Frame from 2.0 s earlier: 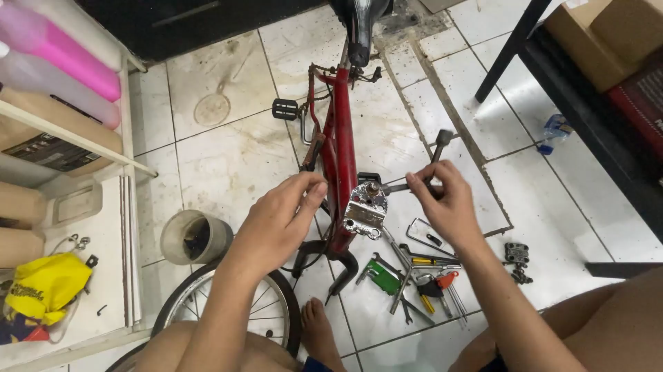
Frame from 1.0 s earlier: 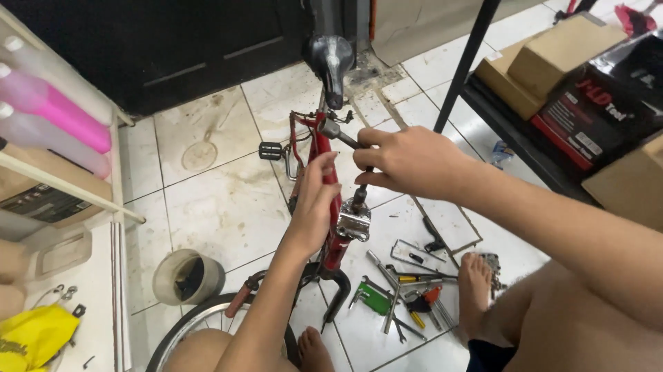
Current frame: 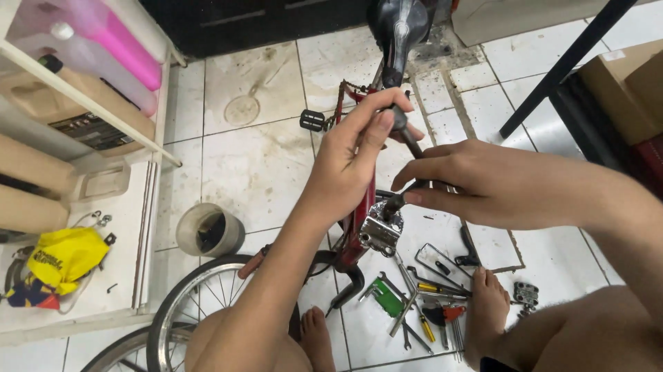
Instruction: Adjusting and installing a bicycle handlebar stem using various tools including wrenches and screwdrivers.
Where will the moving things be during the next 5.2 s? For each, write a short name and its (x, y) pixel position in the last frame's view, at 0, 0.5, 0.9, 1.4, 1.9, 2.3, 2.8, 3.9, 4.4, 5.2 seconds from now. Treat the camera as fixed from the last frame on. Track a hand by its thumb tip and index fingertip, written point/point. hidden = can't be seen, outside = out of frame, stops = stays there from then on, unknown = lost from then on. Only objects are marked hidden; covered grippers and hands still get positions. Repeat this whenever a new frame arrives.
black Y-shaped socket wrench: (423, 170) (439, 161) (437, 160) (425, 166) (475, 173) (434, 259) (431, 276) stops
red bicycle frame with chrome stem: (365, 196) (365, 196) (376, 163) (382, 162) (409, 164) (412, 173) (415, 175) (408, 182) stops
left hand: (390, 116)/(412, 111) (401, 125)/(399, 88) (417, 228)/(419, 186) (407, 228)/(413, 196) (407, 228)/(408, 191) (413, 238)/(415, 201) (415, 234)/(415, 200) (416, 233)/(416, 199) (422, 237)/(421, 201) (422, 239)/(421, 201)
right hand: (411, 200)/(401, 201) (460, 168)/(429, 163) (459, 170)/(419, 167) (441, 176)/(406, 174) (491, 182)/(463, 178) (445, 266)/(428, 262) (433, 303)/(434, 298) (410, 334)/(412, 327) (402, 332)/(402, 326) (395, 302)/(398, 318)

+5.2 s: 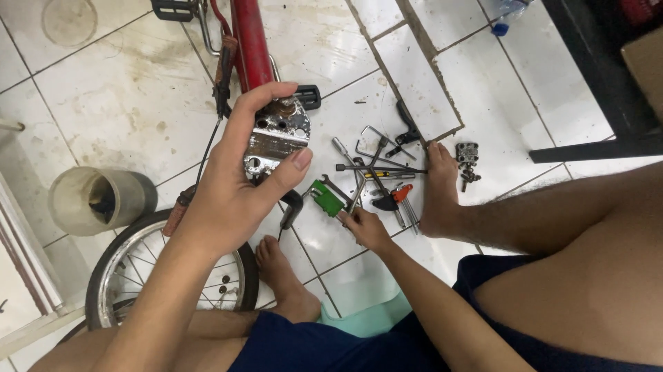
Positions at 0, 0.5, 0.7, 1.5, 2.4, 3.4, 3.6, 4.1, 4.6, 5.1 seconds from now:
red bicycle frame with chrome stem: (253, 57) (261, 54) (257, 55) (250, 52) (245, 42) (146, 41) (125, 31) (138, 31) (139, 17) (136, 26)
dark open-end wrench: hidden hidden hidden hidden (367, 196) (325, 68) (286, 99) (300, 97) (310, 100) (311, 106)
left hand: (306, 153)/(294, 88) (307, 152)/(294, 91) (305, 153)/(292, 91) (292, 154)/(279, 92) (288, 152)/(277, 92) (251, 174)/(241, 98) (236, 174)/(229, 88) (234, 169)/(238, 86) stops
right hand: (340, 212)/(347, 226) (346, 219)/(350, 224) (345, 219)/(350, 227) (349, 223)/(349, 204) (353, 210)/(353, 198) (351, 69)/(383, 109) (308, 90)/(341, 130) (319, 95)/(349, 125) (329, 97)/(357, 123) (331, 102)/(359, 127)

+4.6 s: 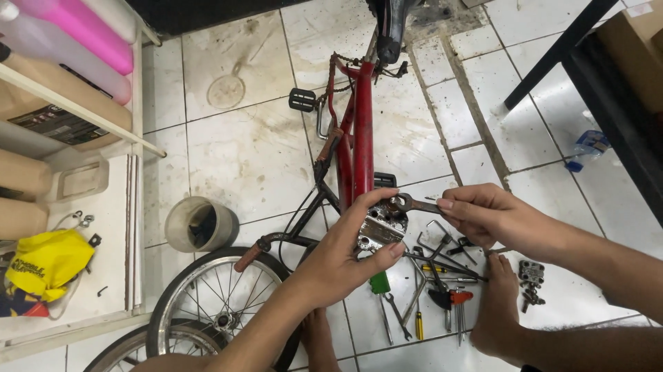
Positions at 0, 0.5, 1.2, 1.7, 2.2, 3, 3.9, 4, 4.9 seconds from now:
black Y-shaped socket wrench: (432, 258) (432, 258) (432, 258) (432, 258) (432, 258) (432, 258) (437, 270) (438, 272) (432, 160)
red bicycle frame with chrome stem: (363, 150) (360, 154) (371, 153) (382, 171) (391, 180) (403, 157) (407, 151) (401, 147) (371, 159)
dark open-end wrench: (433, 208) (432, 211) (461, 199) (419, 240) (414, 300) stops
left hand: (401, 246)/(397, 193) (401, 249)/(397, 195) (407, 249)/(400, 196) (409, 252)/(404, 200) (411, 251)/(407, 203) (407, 246)/(404, 197) (415, 243)/(410, 197) (421, 247)/(409, 189) (409, 262)/(388, 187)
right hand: (443, 206)/(461, 230) (442, 210)/(461, 233) (469, 201)/(458, 220) (416, 237)/(414, 242) (399, 322)/(401, 306) (434, 284)/(435, 278) (432, 275)/(432, 273) (433, 273)/(432, 272) (418, 176)/(451, 196)

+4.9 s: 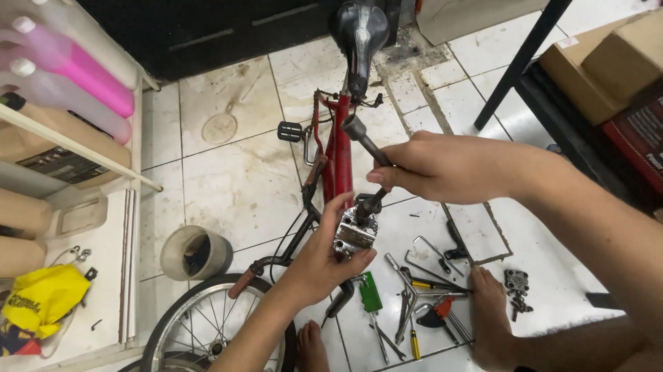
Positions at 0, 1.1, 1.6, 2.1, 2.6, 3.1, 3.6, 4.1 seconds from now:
black Y-shaped socket wrench: (391, 168) (375, 161) (385, 164) (391, 166) (400, 165) (409, 151) (442, 160) (451, 149)
red bicycle frame with chrome stem: (341, 170) (348, 187) stops
left hand: (374, 251)/(356, 193) (369, 181)/(365, 163) (349, 83)/(365, 120) (397, 77)/(405, 115) (410, 83)/(435, 103) (367, 83)/(416, 115) (488, 232)/(399, 104) (461, 193)/(439, 182)
right hand: (373, 178)/(404, 194) (359, 156)/(379, 166) (390, 81)/(380, 121) (425, 97)/(417, 89) (426, 114)/(402, 98) (424, 194)/(390, 181) (421, 193)/(404, 190) (420, 193)/(392, 175)

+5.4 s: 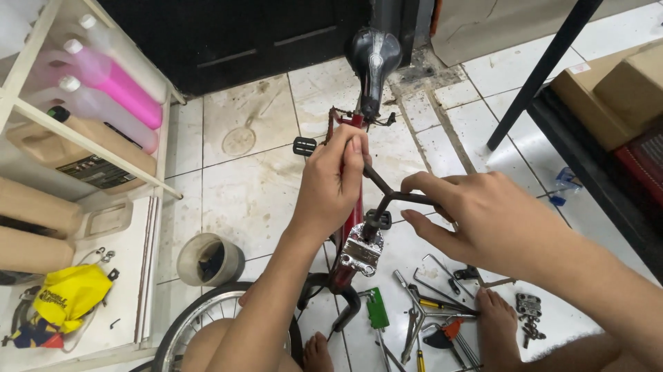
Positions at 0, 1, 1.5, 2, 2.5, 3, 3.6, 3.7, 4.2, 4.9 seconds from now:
black Y-shaped socket wrench: (391, 194) (385, 184) (389, 187) (386, 189) (397, 194) (403, 195) (399, 200) (405, 199) (393, 195) (394, 199)
left hand: (357, 144)/(369, 155) (346, 125)/(367, 133) (351, 155)/(363, 161) (357, 170)/(360, 179) (370, 160)/(376, 179) (394, 117)/(385, 152) (390, 163)/(382, 126) (398, 174)/(380, 120) (396, 184)/(354, 123) (405, 216)/(350, 132)
right hand: (406, 220)/(402, 194) (407, 200)/(409, 178) (411, 184)/(406, 182) (409, 192)/(394, 185) (415, 196)/(420, 209) (419, 194)/(462, 219) (413, 234)/(412, 200) (430, 206)/(416, 192) (408, 198)/(401, 204) (414, 224)/(372, 204)

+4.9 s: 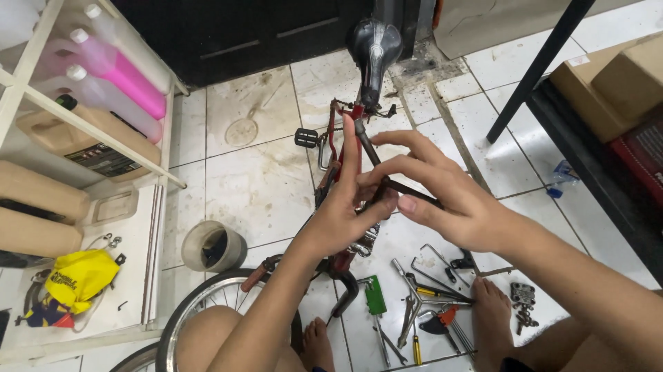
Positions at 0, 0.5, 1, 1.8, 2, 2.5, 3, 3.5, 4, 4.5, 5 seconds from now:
black Y-shaped socket wrench: (384, 181) (383, 184) (383, 186) (388, 182) (396, 176) (385, 178) (378, 168) (410, 170) (389, 174) (383, 168) (402, 177)
red bicycle frame with chrome stem: (337, 181) (343, 174) (348, 166) (350, 170) (356, 164) (338, 171) (337, 176) (341, 170) (336, 166) (332, 177) (333, 176)
left hand: (396, 198)/(345, 119) (394, 216)/(352, 139) (399, 220)/(361, 137) (382, 217)/(389, 217) (388, 247)/(382, 204) (380, 256)/(371, 213) (374, 257)/(364, 211) (378, 247)/(369, 204) (373, 255)/(369, 216) (368, 250)/(367, 227) (372, 245)/(357, 201)
right hand: (399, 200)/(364, 184) (421, 194)/(428, 228) (422, 169)/(417, 225) (380, 235)/(353, 199) (383, 219)/(384, 188) (355, 219)/(391, 193) (343, 169)/(380, 186) (382, 208)/(409, 187) (371, 211)/(393, 185) (367, 174)/(385, 178) (365, 205)/(402, 187)

